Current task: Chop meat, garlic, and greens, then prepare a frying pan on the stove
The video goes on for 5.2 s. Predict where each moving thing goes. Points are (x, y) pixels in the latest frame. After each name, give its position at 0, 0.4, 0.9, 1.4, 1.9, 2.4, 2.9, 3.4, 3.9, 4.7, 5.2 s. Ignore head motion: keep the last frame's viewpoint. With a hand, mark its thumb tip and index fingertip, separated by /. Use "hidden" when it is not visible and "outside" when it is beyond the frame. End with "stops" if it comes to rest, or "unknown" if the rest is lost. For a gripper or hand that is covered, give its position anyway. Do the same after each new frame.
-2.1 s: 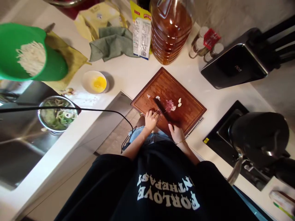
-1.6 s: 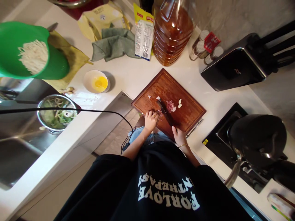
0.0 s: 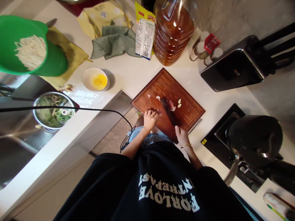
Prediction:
black kitchen cleaver: (169, 112) (164, 114) (164, 114) (168, 113) (170, 111) (169, 118) (165, 115) (162, 112) (169, 111) (162, 113) (162, 112)
right hand: (176, 127)/(174, 129) (171, 129)/(170, 128) (170, 130)/(170, 132) (175, 125)/(172, 130) (177, 126)/(174, 131) (177, 131)/(176, 133) (171, 130)/(169, 130) (168, 126)/(168, 128) (175, 125)/(172, 127) (167, 128)/(168, 131) (167, 126)/(169, 128)

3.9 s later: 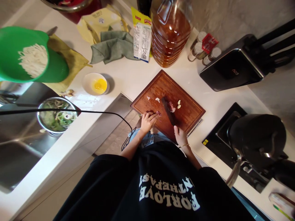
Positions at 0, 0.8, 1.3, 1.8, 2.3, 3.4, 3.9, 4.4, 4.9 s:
black kitchen cleaver: (169, 112) (162, 115) (162, 114) (165, 115) (162, 115) (168, 111) (168, 118) (164, 116) (161, 115)
right hand: (175, 126)/(173, 129) (167, 130)/(169, 133) (167, 127)/(169, 129) (172, 129)/(172, 132) (169, 128)/(171, 130) (176, 125)/(175, 131) (177, 131)/(176, 133) (171, 130)/(170, 131) (167, 130)/(168, 132)

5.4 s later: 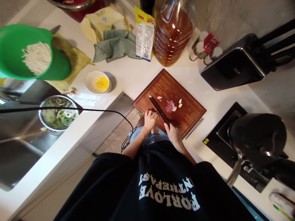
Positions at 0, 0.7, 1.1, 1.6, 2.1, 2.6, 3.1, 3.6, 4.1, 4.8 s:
black kitchen cleaver: (159, 111) (168, 110) (163, 112) (169, 116) (166, 116) (162, 116) (160, 114) (160, 114) (161, 111) (159, 116)
right hand: (165, 124)/(168, 127) (174, 123)/(173, 124) (170, 125)/(171, 126) (178, 129)/(178, 131) unknown

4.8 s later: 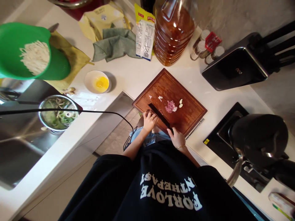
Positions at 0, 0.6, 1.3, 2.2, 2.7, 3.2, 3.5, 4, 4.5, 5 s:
black kitchen cleaver: (160, 116) (159, 113) (173, 110) (159, 116) (158, 113) (171, 116) (164, 114) (160, 114) (157, 111) (169, 111)
right hand: (168, 129)/(171, 129) (166, 126)/(171, 127) (182, 123)/(178, 129) (168, 128)/(172, 128) (167, 126)/(172, 127) (179, 129)/(178, 130) (172, 127)/(173, 128) (168, 126)/(171, 128) (167, 124)/(170, 125) (177, 123)/(175, 128)

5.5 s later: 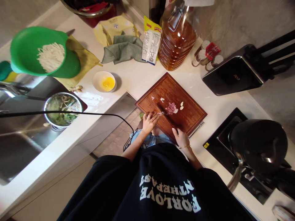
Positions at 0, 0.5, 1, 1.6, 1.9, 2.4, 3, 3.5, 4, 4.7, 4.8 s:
black kitchen cleaver: (166, 116) (171, 111) (160, 116) (159, 113) (166, 117) (180, 111) (183, 115) (180, 117) (178, 114) (181, 114) (182, 114)
strip of raw meat: (157, 114) (156, 114) (155, 114) (155, 113) (156, 112) (162, 110) (167, 109) hidden hidden hidden hidden
left hand: (157, 120)/(160, 116) (158, 120)/(161, 115) (157, 119)/(160, 117) (159, 117)/(159, 118) (158, 117)/(160, 116) (164, 115)/(165, 111) (167, 114)/(167, 113) (165, 115)/(165, 114) (165, 110)/(166, 109) (160, 99)/(163, 99) (163, 100)/(165, 100)
right hand: (173, 129)/(174, 131) (177, 124)/(176, 126) (167, 128)/(169, 129) (167, 125)/(169, 127) (175, 129)/(174, 131) (186, 126)/(182, 132) (187, 131)/(181, 136) (182, 130)/(180, 134) (182, 128)/(182, 131) (186, 128)/(182, 132) (186, 128)/(182, 132)

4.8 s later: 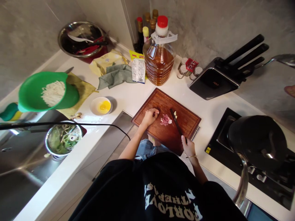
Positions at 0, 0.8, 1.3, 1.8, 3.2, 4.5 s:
black kitchen cleaver: (177, 123) (175, 124) (178, 123) (188, 123) (175, 119) (165, 126)
peeled garlic cloves: (176, 114) (176, 114) hidden hidden (160, 125) (162, 125)
left hand: (156, 113)/(158, 113) (160, 118)/(163, 113) (165, 114)/(165, 110) (179, 117)/(179, 115) (164, 126)/(161, 119) (162, 128)/(163, 127)
right hand: (182, 137)/(181, 140) (181, 137)/(180, 141) (184, 138)/(182, 142) (192, 140)/(187, 145) (183, 131)/(182, 138) (172, 139)/(173, 142)

